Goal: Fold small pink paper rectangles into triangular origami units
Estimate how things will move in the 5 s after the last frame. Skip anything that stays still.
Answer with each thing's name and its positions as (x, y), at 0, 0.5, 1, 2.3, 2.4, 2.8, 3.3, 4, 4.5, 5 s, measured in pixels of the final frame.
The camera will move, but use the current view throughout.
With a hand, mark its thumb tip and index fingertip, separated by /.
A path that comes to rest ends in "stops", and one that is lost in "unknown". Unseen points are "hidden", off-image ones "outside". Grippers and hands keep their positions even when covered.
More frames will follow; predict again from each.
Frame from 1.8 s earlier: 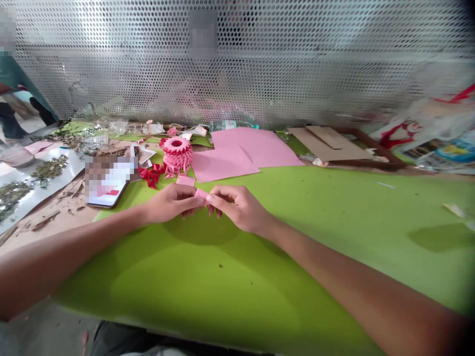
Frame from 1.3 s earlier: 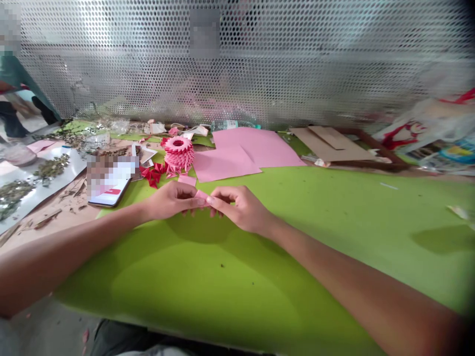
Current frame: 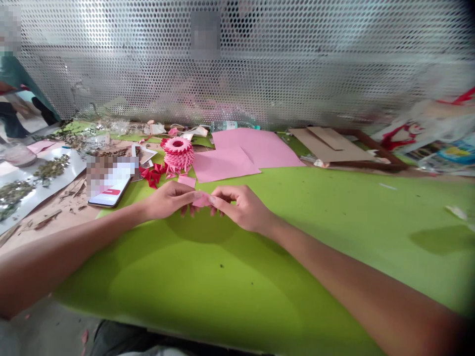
left hand: (208, 198)/(197, 212) (205, 195)/(189, 207) (194, 201)/(208, 192) (201, 198)/(190, 212) (201, 197)/(189, 211) (205, 207)/(192, 219) (203, 194)/(187, 214) (201, 192)/(191, 207) (203, 197)/(199, 208) (202, 197)/(196, 210)
right hand: (207, 200)/(209, 212) (208, 197)/(212, 210) (209, 199)/(211, 209) (206, 201)/(202, 210) (205, 203)/(202, 209) (207, 205)/(207, 214) (214, 189)/(209, 203) (212, 190)/(210, 201) (208, 195)/(207, 206) (206, 196)/(205, 206)

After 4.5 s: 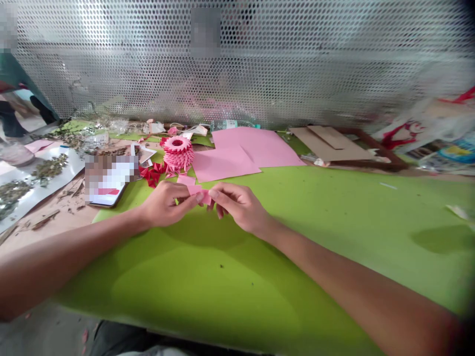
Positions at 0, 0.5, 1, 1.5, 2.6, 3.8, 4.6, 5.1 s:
left hand: (203, 196)/(199, 208) (202, 197)/(196, 209) (202, 197)/(192, 209) (203, 200)/(190, 213) unknown
right hand: (208, 194)/(207, 205) (206, 196)/(206, 206) (207, 194)/(205, 205) (209, 195)/(210, 208) (208, 193)/(211, 206) (207, 191)/(210, 202) (203, 196)/(207, 207) (201, 201)/(209, 211)

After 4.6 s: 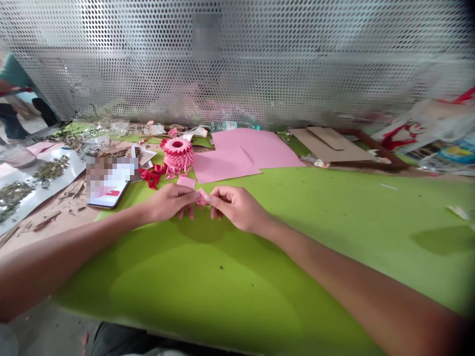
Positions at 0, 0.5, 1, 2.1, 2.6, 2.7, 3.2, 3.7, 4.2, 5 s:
left hand: (201, 196)/(197, 211) (209, 206)/(196, 212) (207, 201)/(195, 211) (204, 202)/(205, 203) (202, 198)/(202, 200) (204, 199)/(203, 198) (206, 199)/(200, 205) (198, 199)/(198, 196) (195, 198)/(193, 199) (199, 204)/(199, 203)
right hand: (203, 197)/(207, 209) (201, 203)/(208, 212) (200, 208)/(209, 219) (205, 199)/(208, 212) (203, 199)/(208, 211) (203, 200)/(208, 210) (203, 201)/(207, 213) stops

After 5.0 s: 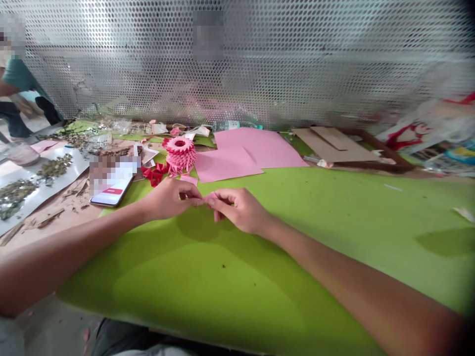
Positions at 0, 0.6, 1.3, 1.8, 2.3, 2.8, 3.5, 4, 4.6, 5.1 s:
small folded pink paper piece: (210, 199) (211, 200) (211, 196) (210, 196) (204, 196) (206, 196) (207, 191) stops
left hand: (201, 204)/(201, 202) (201, 201)/(194, 211) (199, 197)/(200, 204) (199, 193)/(201, 197) (200, 195)/(193, 209) (204, 193)/(195, 207) (208, 188)/(196, 206) (206, 186)/(197, 204) (204, 187)/(196, 203) (204, 191)/(199, 198)
right hand: (205, 200)/(210, 214) (206, 201)/(210, 214) (207, 198)/(210, 210) (208, 197)/(208, 208) (205, 197)/(205, 206) (206, 197)/(206, 203) (208, 199)/(205, 196) (211, 197)/(206, 193) (209, 192)/(208, 189) (211, 193)/(208, 184)

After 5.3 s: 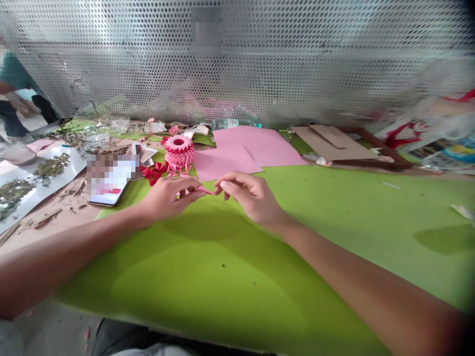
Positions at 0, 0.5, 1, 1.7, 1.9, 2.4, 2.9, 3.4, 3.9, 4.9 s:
small folded pink paper piece: (208, 191) (209, 202) (211, 205) (208, 205) (208, 203) (204, 197) (203, 196) (204, 192) (204, 194) (208, 202)
left hand: (202, 191)/(201, 194) (201, 198)/(202, 200) (204, 205)/(209, 198) (203, 203)/(204, 206) (203, 200)/(203, 202) (205, 197)/(204, 199) (206, 197)/(199, 206) (205, 196)/(200, 202) (203, 195)/(194, 205) (208, 204)/(199, 214)
right hand: (220, 185)/(212, 189) (211, 208)/(211, 212) (208, 206)/(210, 214) (208, 211)/(212, 218) (207, 209)/(209, 213) (207, 199)/(214, 212) (207, 198)/(213, 210) (211, 194)/(216, 208) (209, 196)/(212, 211) (208, 195)/(217, 213)

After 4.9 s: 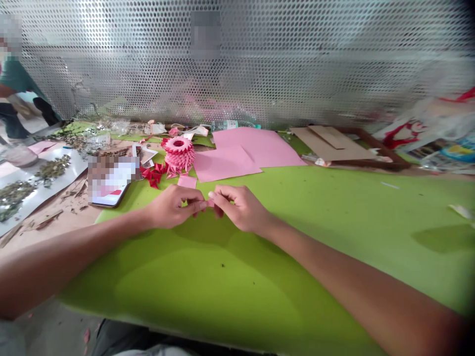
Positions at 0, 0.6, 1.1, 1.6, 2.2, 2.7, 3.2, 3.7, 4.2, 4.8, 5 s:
small flat pink paper rectangle: (187, 182) (187, 182) (187, 182) (187, 182) (187, 182) (187, 182) (187, 182) (187, 182) (187, 182) (193, 198) (193, 199)
left hand: (207, 204)/(199, 214) (205, 198)/(198, 209) (157, 151)/(148, 155) (133, 152)/(129, 155) (133, 160)/(129, 159) (133, 160)/(128, 161) (134, 159)/(129, 160) (133, 164)/(129, 161) unknown
right hand: (208, 195)/(217, 214) (206, 197)/(208, 208) (207, 204)/(205, 206) (208, 208)/(207, 212) (208, 208)/(208, 213) (208, 208)/(208, 213) (208, 208)/(207, 213) (208, 209)/(208, 214) (208, 208)/(208, 213) (201, 213)/(190, 200) (198, 217)/(188, 194)

